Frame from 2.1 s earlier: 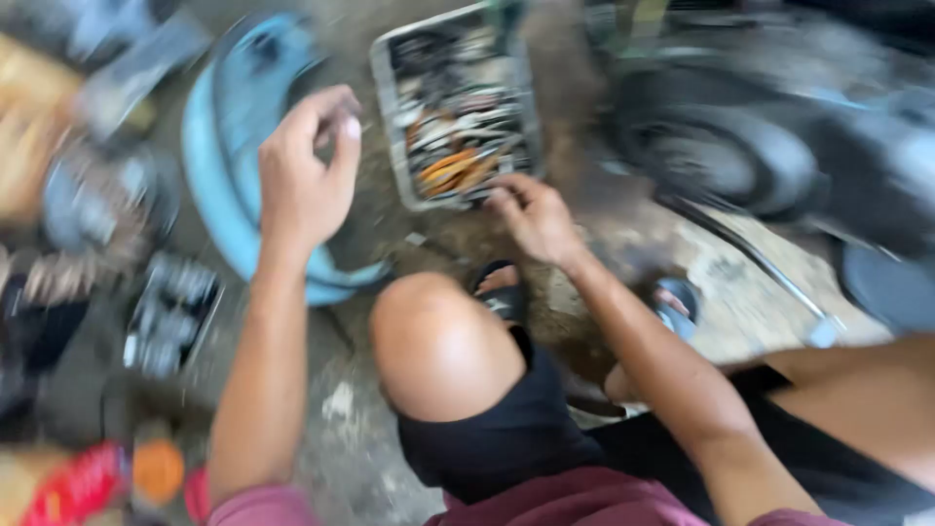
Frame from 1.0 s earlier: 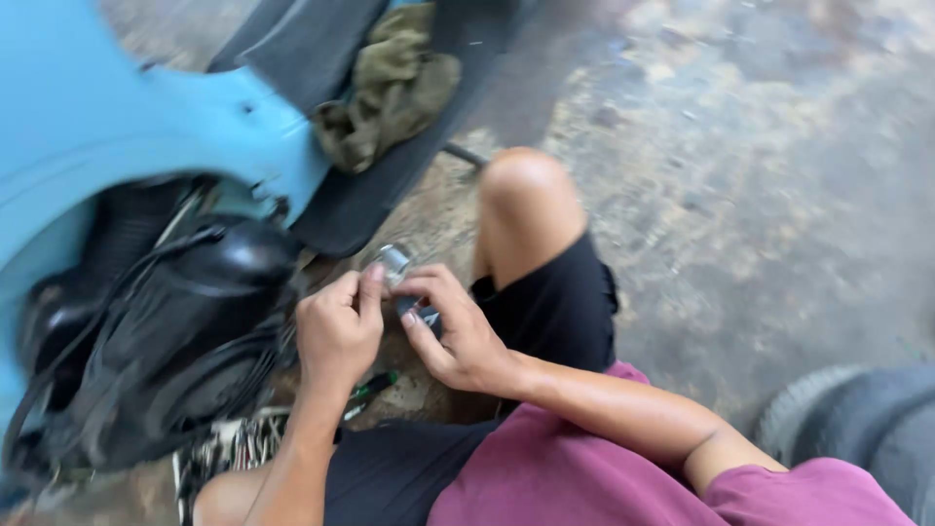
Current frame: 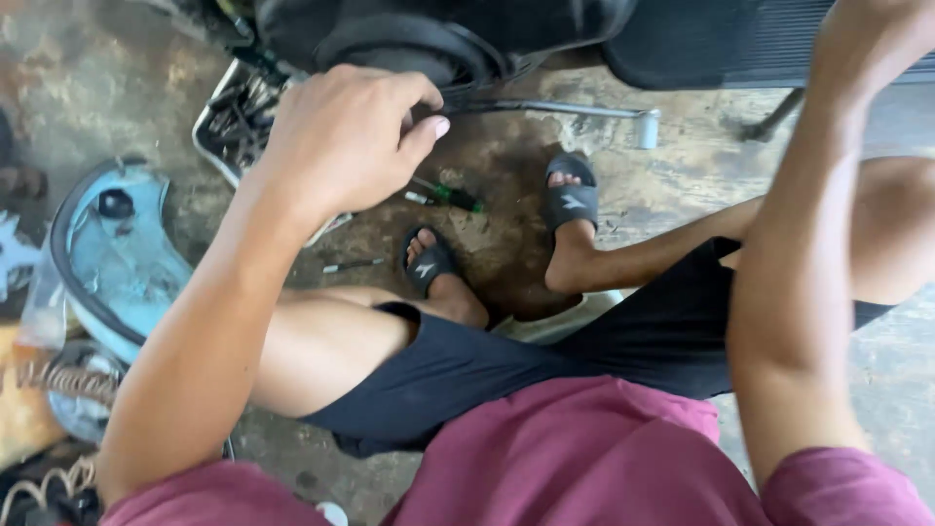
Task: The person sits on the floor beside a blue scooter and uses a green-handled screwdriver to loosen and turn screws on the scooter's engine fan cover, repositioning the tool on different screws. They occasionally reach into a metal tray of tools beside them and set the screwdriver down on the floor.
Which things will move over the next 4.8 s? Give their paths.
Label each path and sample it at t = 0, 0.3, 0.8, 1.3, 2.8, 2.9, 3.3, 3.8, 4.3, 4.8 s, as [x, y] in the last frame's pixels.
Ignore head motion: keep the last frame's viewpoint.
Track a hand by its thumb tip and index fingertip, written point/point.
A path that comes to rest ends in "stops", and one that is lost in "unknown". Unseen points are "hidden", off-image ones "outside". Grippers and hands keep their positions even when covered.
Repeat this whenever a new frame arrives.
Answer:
green-handled screwdriver: [443, 193] [443, 193] [442, 200] [424, 196] [387, 207] [391, 206] [386, 204] [394, 175] [382, 166] [400, 156]
left hand: [426, 115]/[425, 101] [384, 179]/[378, 178] [362, 200]/[352, 203] [278, 143]/[284, 152] [279, 84]/[261, 52] [277, 85]/[265, 58] [324, 132]/[330, 128] [311, 149]/[320, 152] [355, 161]/[364, 163] [357, 189]/[360, 187]
right hand: outside [453, 212]/[454, 199] [457, 211]/[455, 189] [421, 235]/[411, 204] [385, 225]/[374, 216] [389, 224]/[379, 215] [386, 205]/[379, 199] [389, 165]/[386, 166] [376, 158]/[374, 161] [397, 148]/[387, 147]

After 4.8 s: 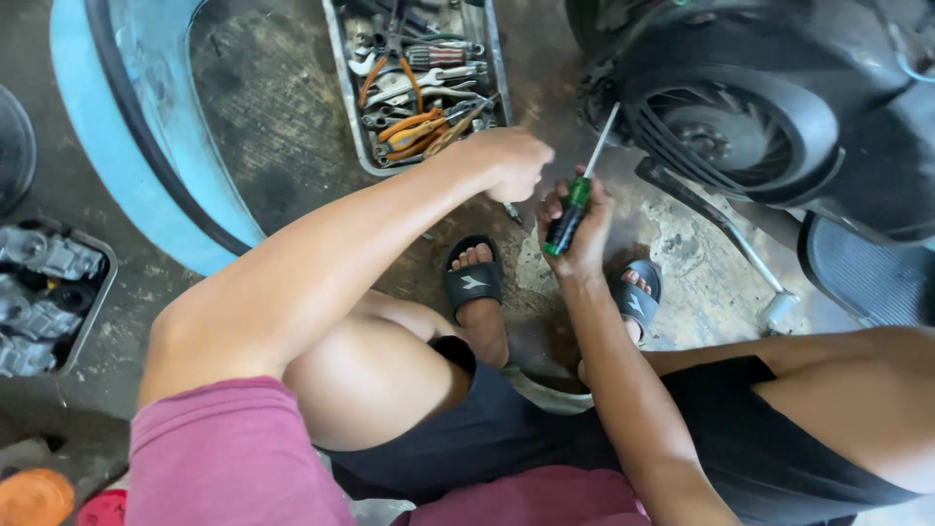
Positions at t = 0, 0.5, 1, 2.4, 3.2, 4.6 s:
green-handled screwdriver: [581, 184] [575, 188] [572, 187] [542, 179] stops
left hand: [525, 184]/[522, 181] [572, 208]/[533, 211] [576, 220]/[550, 196] [546, 206]/[525, 189] [548, 208]/[528, 194] [539, 196]/[522, 206]
right hand: [596, 180]/[581, 169] [585, 176]/[582, 168] [572, 164]/[573, 168] [564, 136]/[554, 135] [566, 145]/[559, 141] [566, 155]/[533, 170]

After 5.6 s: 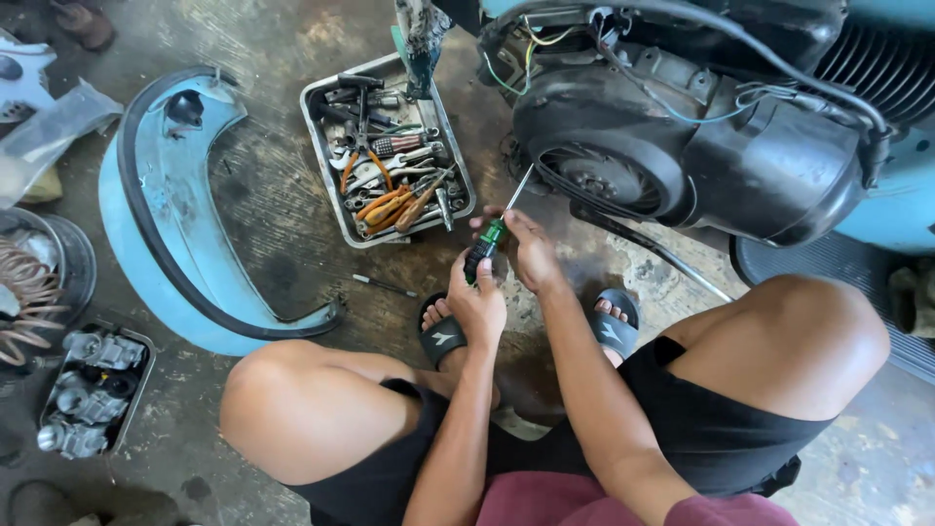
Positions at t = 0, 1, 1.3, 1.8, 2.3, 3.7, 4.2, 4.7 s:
left hand: [487, 258]/[474, 248] [476, 254]/[490, 258] [493, 254]/[484, 250] stops

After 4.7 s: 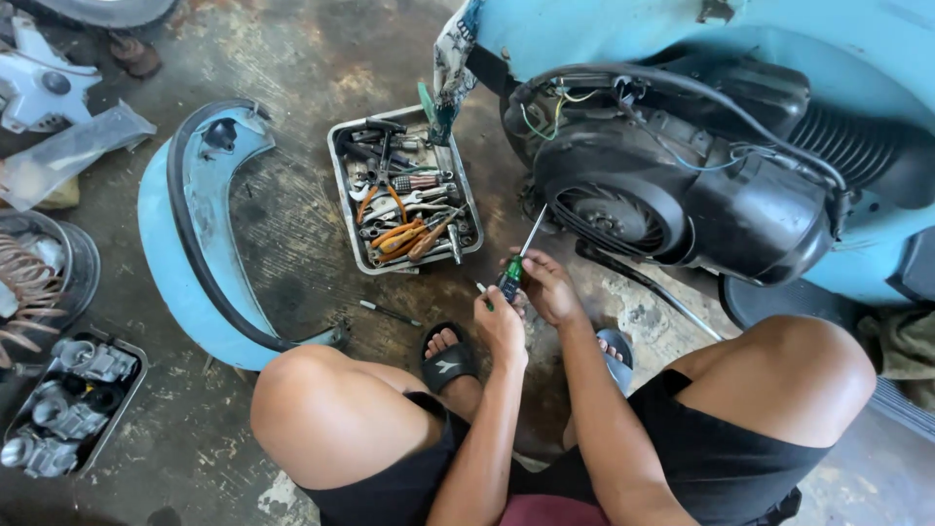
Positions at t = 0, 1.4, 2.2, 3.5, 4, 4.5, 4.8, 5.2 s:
green-handled screwdriver: [516, 267] [520, 256] [520, 251] [532, 242] [544, 246] [544, 249] [543, 250] [543, 257]
left hand: [492, 284]/[500, 288] [500, 282]/[496, 276] [509, 283]/[495, 271] [518, 274]/[515, 273] [523, 278]/[519, 279] [519, 273]/[528, 282] [538, 280]/[520, 277] [538, 285]/[521, 281]
right hand: [526, 261]/[515, 249] [535, 234]/[523, 234] [537, 229]/[525, 228] [542, 252]/[527, 236] [570, 235]/[546, 229] [559, 225]/[547, 222] [559, 226]/[549, 224] [681, 297]/[672, 305]

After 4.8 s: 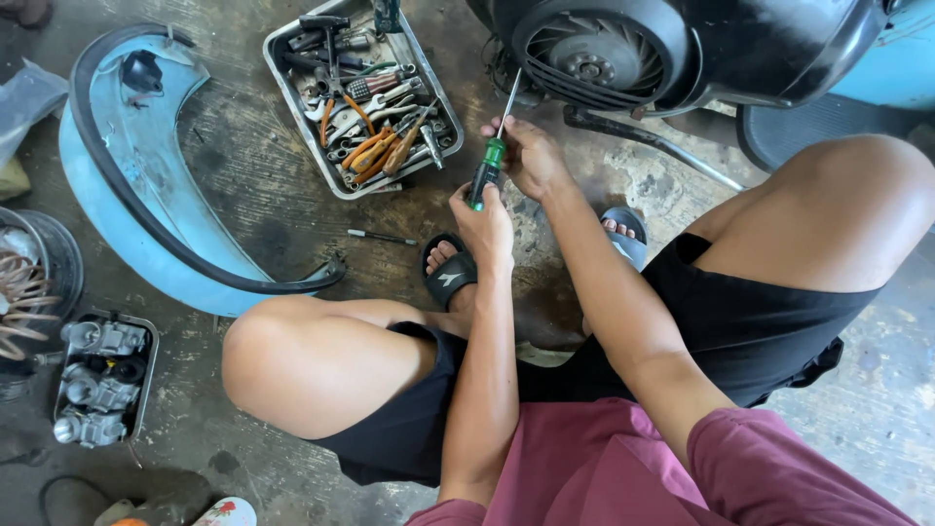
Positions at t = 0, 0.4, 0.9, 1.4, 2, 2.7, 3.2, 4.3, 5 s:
green-handled screwdriver: [495, 149] [495, 157] [504, 161] [504, 161] [502, 159] [502, 159] [496, 169] [475, 162] [479, 171]
metal kick-start lever: [657, 143] [657, 143] [669, 161] [669, 161] [673, 162] [657, 167] [670, 170] [645, 168] [645, 168]
left hand: [492, 185]/[476, 185] [493, 190]/[477, 190] [497, 187]/[485, 189] [495, 189]/[485, 190] [493, 188]/[484, 189] [494, 186]/[485, 188] [490, 191]/[484, 194] [440, 186]/[451, 195] [447, 187]/[449, 196]
right hand: [510, 116]/[498, 117] [660, 174]/[651, 185] [720, 179]/[718, 175] [718, 177]/[715, 174] [732, 175]/[725, 175] [707, 184]/[690, 176] [717, 172]/[709, 173] [487, 135]/[477, 137] [483, 126]/[482, 145]

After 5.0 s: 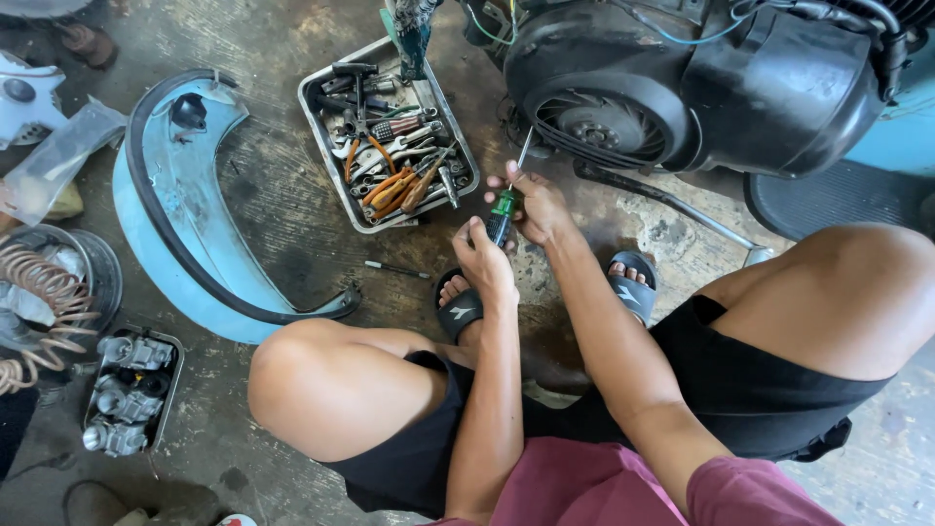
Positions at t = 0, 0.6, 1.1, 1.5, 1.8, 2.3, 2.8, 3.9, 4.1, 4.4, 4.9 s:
green-handled screwdriver: [505, 200] [498, 200] [492, 205] [493, 206] [494, 205] [494, 205] [489, 228] [535, 236] [482, 221] [455, 157] [523, 158]
left hand: [474, 214]/[475, 221] [489, 135]/[493, 130] [520, 136]/[521, 124] [522, 135]/[519, 125] [523, 138]/[518, 125] [525, 135]/[515, 127] [512, 137]/[498, 133] [468, 202]/[466, 207] [424, 167]/[442, 174] [395, 57]/[438, 103] [529, 198]/[501, 124]
right hand: [511, 158]/[509, 176] [509, 174]/[512, 184] [508, 178]/[513, 187] [511, 180]/[511, 184] [508, 184]/[508, 187] [503, 183]/[503, 189] [498, 210]/[495, 212] [524, 215]/[520, 218] [480, 215]/[473, 217] [452, 126]/[437, 108] [540, 115]/[529, 102]

